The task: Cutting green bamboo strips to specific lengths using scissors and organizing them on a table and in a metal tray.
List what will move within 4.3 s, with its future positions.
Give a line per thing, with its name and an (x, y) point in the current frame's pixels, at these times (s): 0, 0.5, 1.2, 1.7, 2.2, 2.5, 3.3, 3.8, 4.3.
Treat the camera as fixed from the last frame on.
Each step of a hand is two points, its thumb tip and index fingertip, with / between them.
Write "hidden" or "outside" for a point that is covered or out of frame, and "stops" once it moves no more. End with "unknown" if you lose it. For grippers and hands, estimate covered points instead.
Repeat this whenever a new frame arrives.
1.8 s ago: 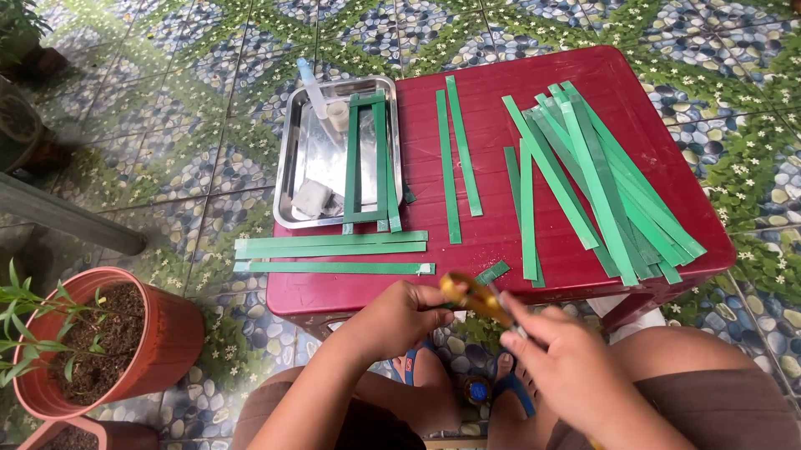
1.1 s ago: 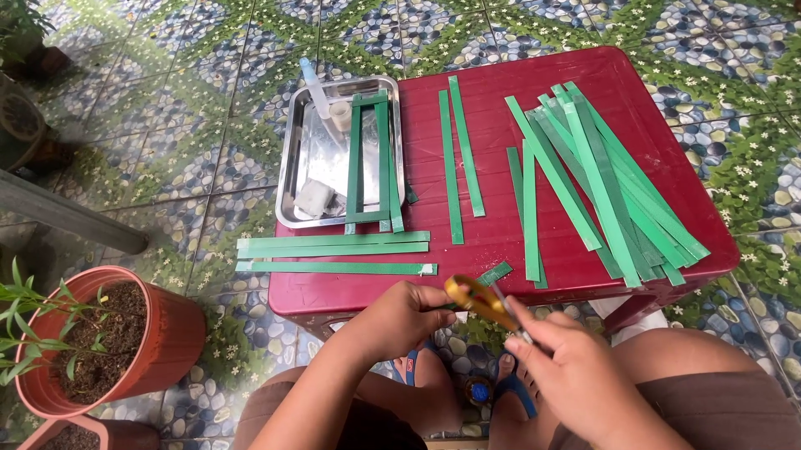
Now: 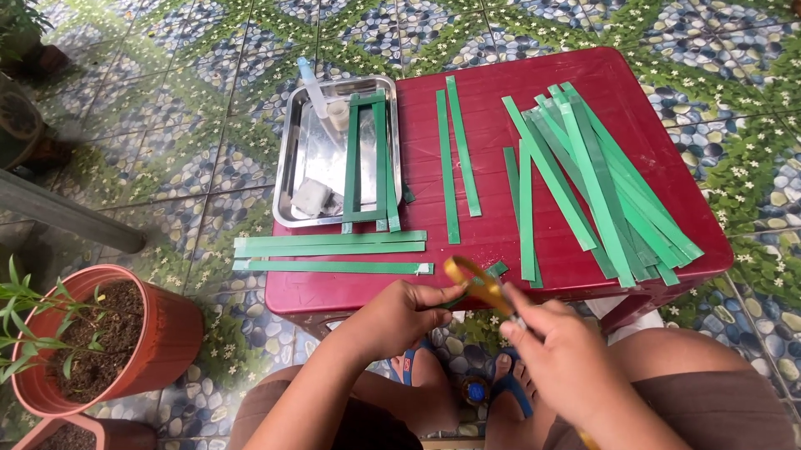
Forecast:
yellow-handled scissors: (513, 318) (513, 317) (517, 323) (511, 330) (523, 324) (507, 337) (506, 331) stops
left hand: (447, 317)/(467, 291) (449, 316)/(468, 293) (449, 318)/(471, 295) (447, 316)/(470, 304) (451, 317)/(470, 288) (449, 312)/(473, 311) (447, 316)/(473, 309) (448, 318)/(472, 313) (453, 318)/(472, 305)
right hand: (508, 324)/(510, 280) (510, 326)/(508, 280) (515, 330)/(514, 289) (506, 339)/(504, 296) (517, 332)/(521, 286) (502, 346)/(500, 301) (502, 339)/(498, 297) (500, 338)/(500, 292) (498, 334)/(498, 290)

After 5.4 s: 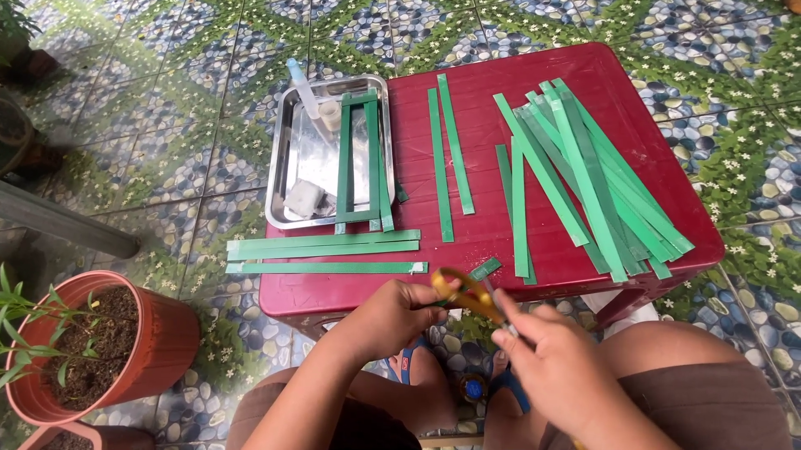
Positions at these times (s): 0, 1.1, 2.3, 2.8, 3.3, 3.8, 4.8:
left hand: (444, 314)/(466, 298) (447, 313)/(463, 319) (438, 315)/(465, 311) (443, 307)/(467, 307) (443, 316)/(465, 293) (444, 317)/(463, 299) (444, 317)/(462, 290)
right hand: (500, 333)/(503, 289) (497, 345)/(496, 297) (497, 346)/(493, 300) (493, 345)/(489, 300) (499, 335)/(500, 291) (502, 328)/(503, 284) (509, 322)/(506, 279)

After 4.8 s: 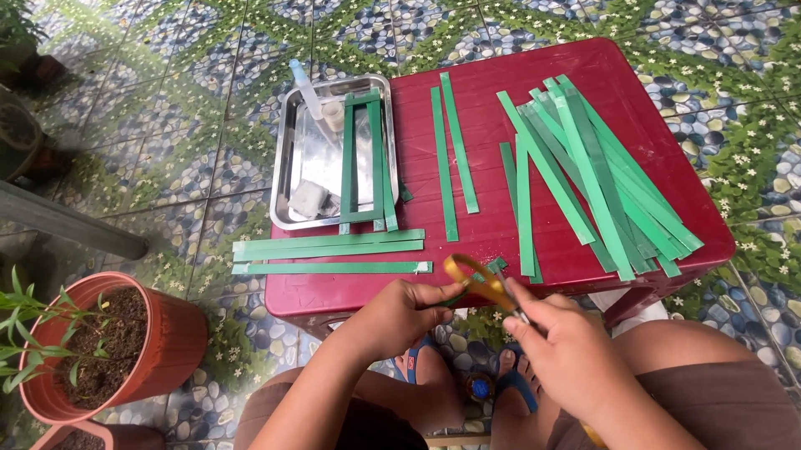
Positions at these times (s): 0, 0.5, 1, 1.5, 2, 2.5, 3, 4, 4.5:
yellow-handled scissors: (518, 312) (511, 325) (521, 318) (524, 315) (520, 318) (514, 319) (508, 321) (504, 327) (503, 328)
left hand: (448, 316)/(466, 289) (448, 312)/(472, 301) (451, 313)/(467, 289) (447, 314)/(469, 286) (451, 314)/(468, 289) (448, 315)/(462, 294) (450, 315)/(470, 298) stops
right hand: (513, 321)/(511, 278) (507, 333)/(502, 291) (517, 325)/(518, 283) (521, 324)/(523, 280) (517, 327)/(517, 281) (512, 325)/(509, 283) (502, 328)/(504, 287) (503, 336)/(500, 292) (499, 336)/(496, 291)

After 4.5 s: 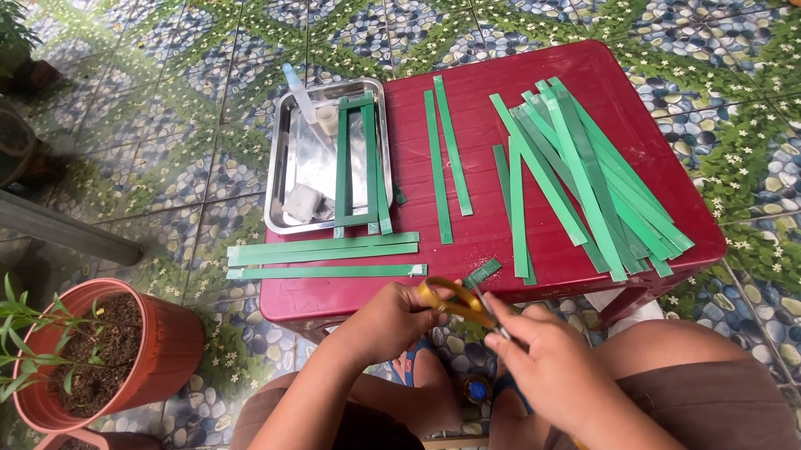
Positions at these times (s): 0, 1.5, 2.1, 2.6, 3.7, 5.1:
yellow-handled scissors: (498, 329) (512, 318) (503, 329) (503, 328) (517, 320) (497, 335)
right hand: (494, 337)/(492, 292) (508, 325)/(506, 282) (499, 338)/(496, 293) (499, 337)/(497, 290) (516, 329)/(513, 284) (493, 342)/(489, 299)

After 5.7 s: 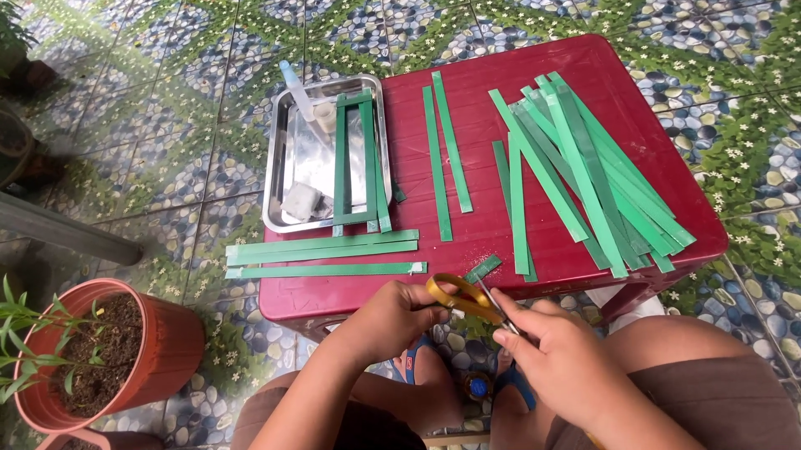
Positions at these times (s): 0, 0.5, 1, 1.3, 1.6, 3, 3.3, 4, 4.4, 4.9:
yellow-handled scissors: (507, 324) (507, 327) (550, 303) (550, 309) (541, 313) (579, 179) (586, 174) stops
dark green bamboo strip: (444, 300) (445, 301) (407, 305) (435, 310) (457, 300) (371, 178) (361, 179) (366, 184) stops
light green bamboo strip: (517, 204) (517, 204) (517, 204) (517, 204) (517, 204) (517, 204) (538, 224) hidden hidden hidden
left hand: (445, 312)/(464, 301) (446, 313)/(463, 300) (422, 276)/(421, 224) (467, 272)/(482, 267) (502, 269)/(489, 291) (392, 177)/(406, 181) (389, 176)/(403, 182) (396, 179)/(407, 187) stops
right hand: (503, 333)/(498, 289) (504, 337)/(498, 293) (549, 310)/(529, 320) (549, 312)/(515, 315) (537, 320)/(511, 327) (532, 191)/(512, 168) (532, 211)/(515, 196) (522, 221)/(507, 249) (476, 231)/(477, 263) (483, 256)/(480, 290)

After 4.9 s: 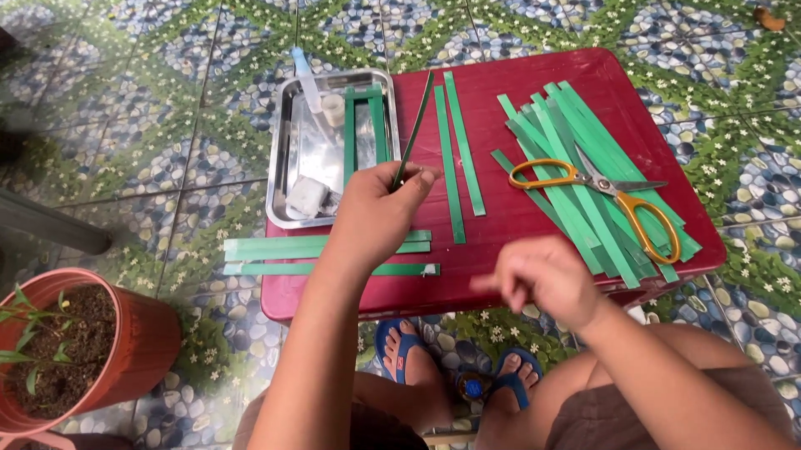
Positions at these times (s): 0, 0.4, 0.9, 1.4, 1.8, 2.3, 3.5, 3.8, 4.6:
dark green bamboo strip: (396, 184) (399, 186) (401, 186) (423, 218) (455, 218) (455, 238) (440, 243) (449, 236) (458, 228)
left hand: (426, 181)/(435, 189) (430, 186)/(436, 193) (433, 187)/(440, 200) (448, 188)/(465, 227) (464, 222)/(450, 252) (463, 244)/(457, 273) (445, 253)/(443, 279) (450, 247)/(453, 275) (473, 230)/(448, 267)
right hand: (509, 262)/(503, 296) (528, 239)/(510, 272) (500, 283)/(490, 313) (487, 272)/(465, 276) (487, 205)/(484, 214) (482, 210)/(483, 229) (590, 161)/(545, 172) (490, 217)/(492, 241) (500, 197)/(494, 213)

